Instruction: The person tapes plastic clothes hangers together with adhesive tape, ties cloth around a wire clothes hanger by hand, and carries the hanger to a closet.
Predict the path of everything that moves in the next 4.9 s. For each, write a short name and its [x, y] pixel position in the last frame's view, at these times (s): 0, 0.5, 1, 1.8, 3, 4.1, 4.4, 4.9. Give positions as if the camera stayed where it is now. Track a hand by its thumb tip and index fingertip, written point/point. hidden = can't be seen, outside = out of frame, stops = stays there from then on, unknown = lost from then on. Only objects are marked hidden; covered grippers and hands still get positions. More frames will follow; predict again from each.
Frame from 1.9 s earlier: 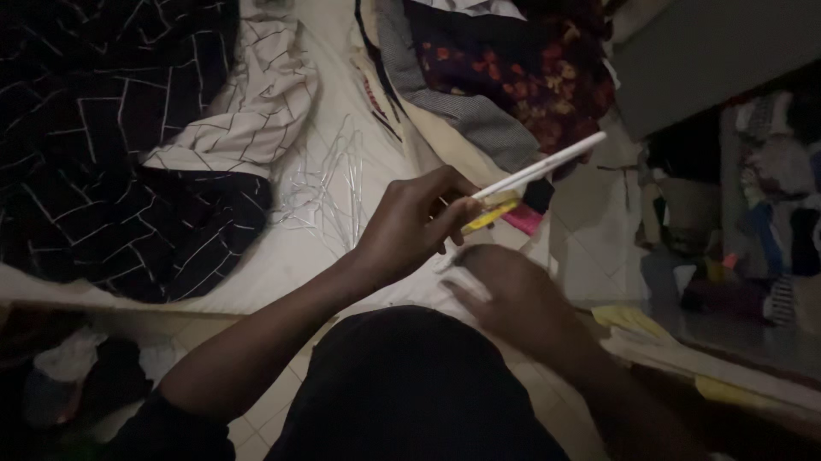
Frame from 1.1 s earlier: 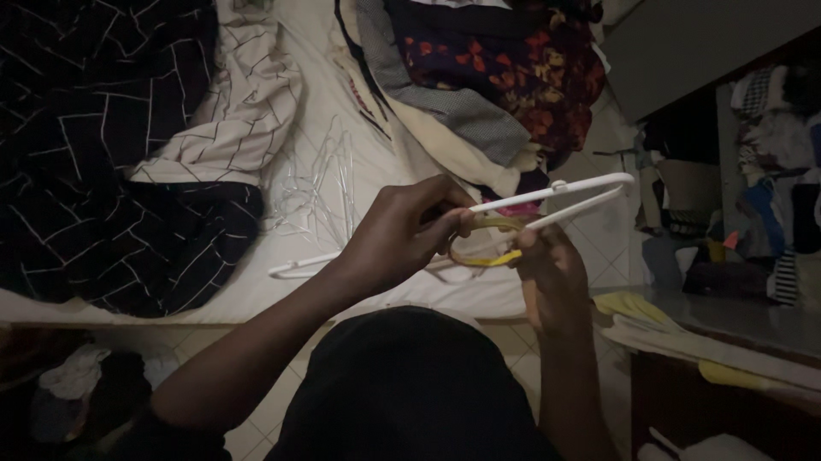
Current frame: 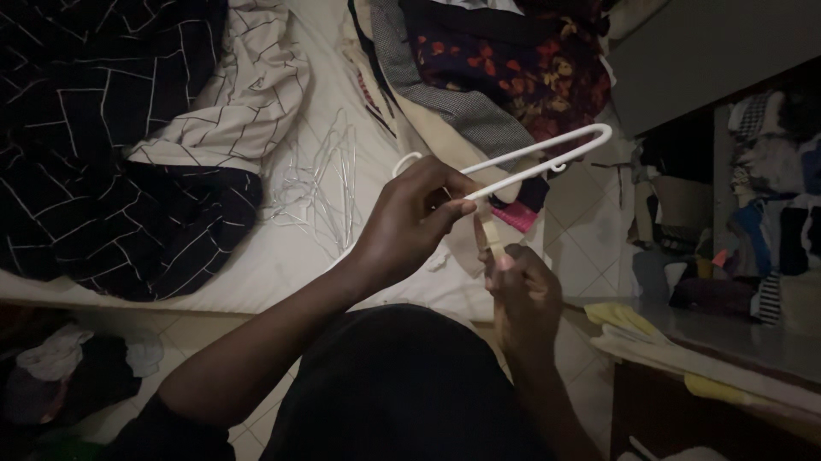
white plastic clothes hanger: [430, 195] [423, 215] [428, 216] [431, 233] [429, 206] [443, 187] [444, 176] [429, 193]
yellowish adhesive tape roll: [491, 239] [478, 237] [468, 209] [477, 194] [511, 215] [465, 184] [468, 191] [449, 183]
left hand: [474, 206]/[474, 196] [475, 205]/[462, 198] [470, 214]/[458, 206] [477, 243]/[477, 218] [450, 209]/[457, 186] [475, 231]/[462, 209] [466, 217]/[450, 205] [466, 213]/[460, 206]
right hand: [504, 260]/[505, 282] [483, 265]/[466, 262] [490, 249]/[475, 225] [484, 239]/[477, 229] [500, 228]/[494, 205] [485, 227]/[510, 164] [595, 210]/[495, 160] [546, 182]/[520, 162]

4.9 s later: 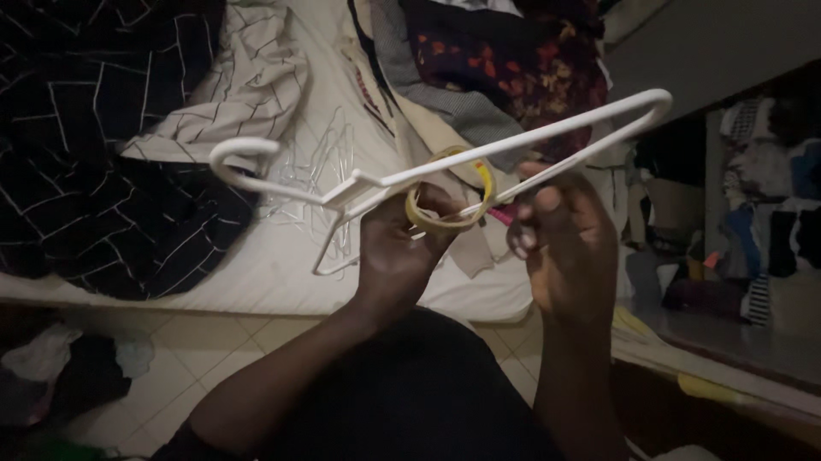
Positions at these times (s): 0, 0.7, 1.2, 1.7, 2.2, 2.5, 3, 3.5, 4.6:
white plastic clothes hanger: [430, 199] [427, 185] [417, 172] [413, 170] [398, 187] [387, 199] [388, 191] [388, 197] [365, 153]
yellowish adhesive tape roll: [450, 190] [443, 183] [483, 209] [489, 239] [481, 246] [471, 246] [470, 228] [459, 163] [457, 189]
left hand: [465, 220]/[459, 213] [459, 220]/[461, 190] [450, 217]/[472, 203] [453, 220]/[483, 211] [449, 227]/[454, 217] [458, 208]/[456, 198] [459, 220]/[452, 207] [456, 226]/[453, 215] [425, 171]/[415, 165]
right hand: [546, 194]/[522, 172] [519, 190]/[512, 190] [518, 176]/[507, 180] [524, 178]/[515, 174] [513, 195]/[502, 188] [491, 203]/[487, 185] [490, 201]/[481, 190] [504, 215]/[495, 203] [455, 199]/[466, 175]

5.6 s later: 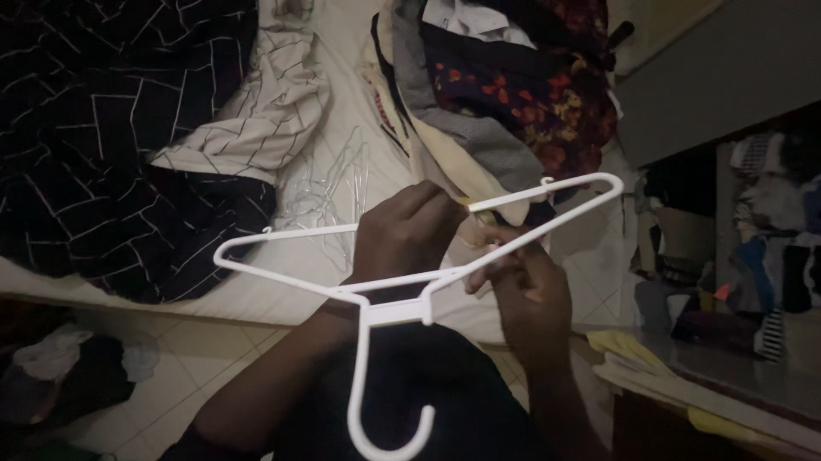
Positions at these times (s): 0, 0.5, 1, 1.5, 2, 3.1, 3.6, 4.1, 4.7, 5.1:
white plastic clothes hanger: [404, 254] [409, 253] [408, 231] [410, 213] [393, 195] [400, 209] [413, 188] [425, 226] [440, 239] [417, 223]
yellowish adhesive tape roll: [482, 230] [460, 207] [465, 195] [477, 186] [456, 223] [450, 177] [464, 202] [485, 224] [464, 236] [466, 221]
left hand: [463, 215]/[458, 208] [463, 255]/[464, 237] [450, 246]/[459, 233] [463, 229]/[463, 217] [443, 202]/[450, 198] [447, 218]/[470, 202] [453, 204]/[447, 188] [464, 254]/[470, 235] [468, 261]/[475, 230] [455, 241]/[462, 185]
right hand: [501, 251]/[486, 237] [492, 212]/[485, 193] [517, 214]/[478, 222] [478, 225]/[469, 224] [461, 252]/[465, 263] [541, 220]/[526, 225] [466, 256]/[467, 243] [543, 187]/[471, 212] [497, 230]/[479, 229] [459, 249]/[478, 214]

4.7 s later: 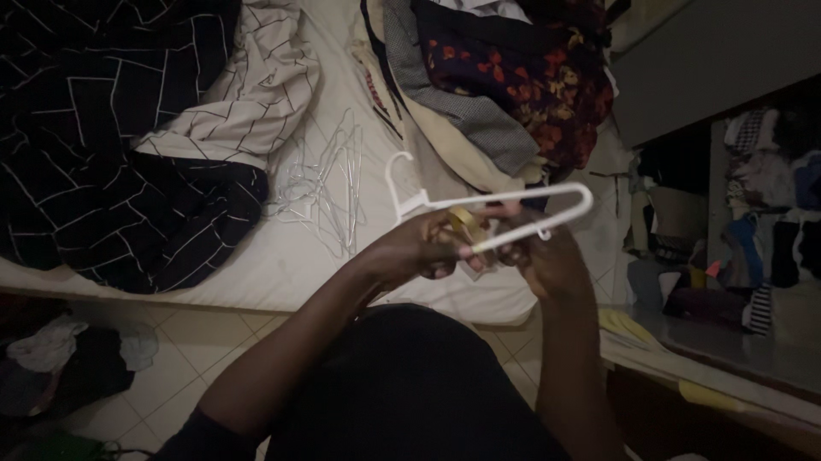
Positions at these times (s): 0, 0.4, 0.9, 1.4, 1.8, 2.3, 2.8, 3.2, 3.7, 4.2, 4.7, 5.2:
white plastic clothes hanger: [443, 233] [420, 217] [427, 208] [441, 235] [454, 245] [459, 228] [452, 211] [444, 201] [454, 249] [455, 238] [453, 253] [454, 258]
yellowish adhesive tape roll: [467, 230] [470, 215] [472, 186] [509, 240] [515, 244] [497, 210] [501, 211] [501, 203] [514, 200] [501, 210] [510, 220] [508, 230]
left hand: [471, 256]/[478, 224] [458, 236]/[465, 179] [446, 216]/[447, 220] [465, 265]/[472, 285] [479, 273]/[505, 236] [481, 239]/[490, 218] [475, 219]/[480, 195] [469, 212]/[476, 204] [465, 223]/[476, 200] [479, 223]/[476, 193] [471, 220]/[486, 192] [477, 225]/[497, 195]
right hand: [501, 225]/[482, 224] [462, 243]/[482, 209] [475, 226]/[475, 215] [513, 232]/[483, 199] [521, 242]/[490, 227] [490, 219]/[494, 208] [544, 247]/[512, 241] [484, 237]/[480, 236] [498, 214]/[523, 199] [488, 228]/[494, 226] [525, 225]/[524, 219] [544, 233]/[521, 217]

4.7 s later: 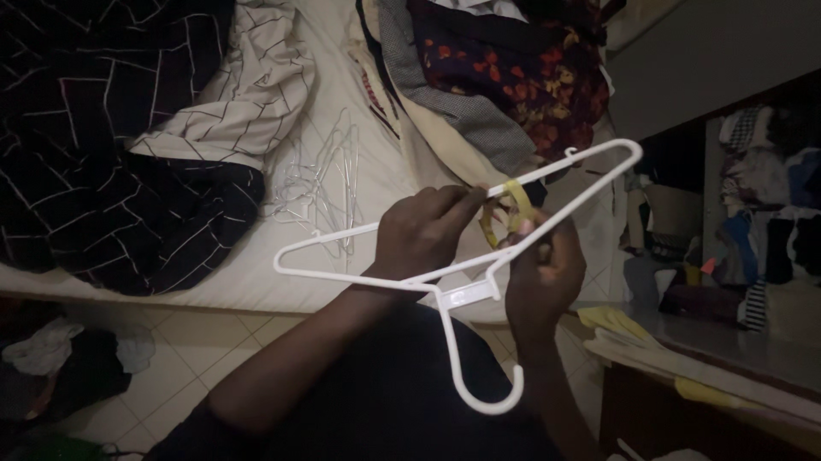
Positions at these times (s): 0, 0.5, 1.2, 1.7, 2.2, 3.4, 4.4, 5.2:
white plastic clothes hanger: [449, 250] [450, 255] [453, 258] [454, 273] [443, 195] [423, 198] [412, 206] [434, 231]
yellowish adhesive tape roll: [507, 215] [505, 226] [509, 244] [515, 224] [495, 217] [516, 229] hidden [475, 240]
left hand: [467, 216]/[483, 187] [473, 221]/[494, 191] [473, 219]/[495, 200] [485, 250]/[528, 216] [467, 232]/[509, 194] [461, 218]/[477, 188] [468, 218]/[463, 219] [458, 216]/[456, 204]
right hand: [523, 221]/[522, 215] [542, 229]/[518, 212] [542, 226]/[517, 213] [523, 205]/[513, 206] [509, 212]/[511, 196] [498, 220]/[496, 232] [469, 223]/[468, 222] [464, 224]/[468, 218]

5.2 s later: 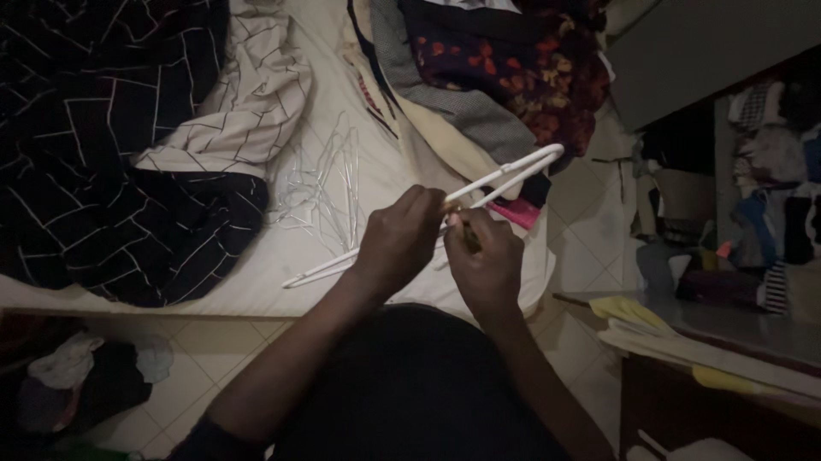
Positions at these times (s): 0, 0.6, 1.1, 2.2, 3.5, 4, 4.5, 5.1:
white plastic clothes hanger: [423, 228] [406, 213] [419, 241] [377, 230] [396, 232] [387, 227] [398, 238] [396, 262]
yellowish adhesive tape roll: [467, 234] [429, 225] [446, 269] [430, 210] [431, 275] [470, 289] [446, 274] [438, 283]
left hand: [446, 211]/[443, 199] [420, 195]/[409, 187] [437, 224]/[419, 208] [431, 226]/[414, 198] [419, 226]/[429, 210] [422, 238]/[417, 229] [420, 233]/[420, 222] [418, 252]/[421, 244]
right hand: [455, 219]/[459, 212] [523, 200]/[510, 197] [450, 233]/[439, 219] [462, 283]/[440, 268] [425, 243]/[420, 228] [428, 253]/[421, 251] [426, 231]/[422, 233] [427, 248]/[423, 249]

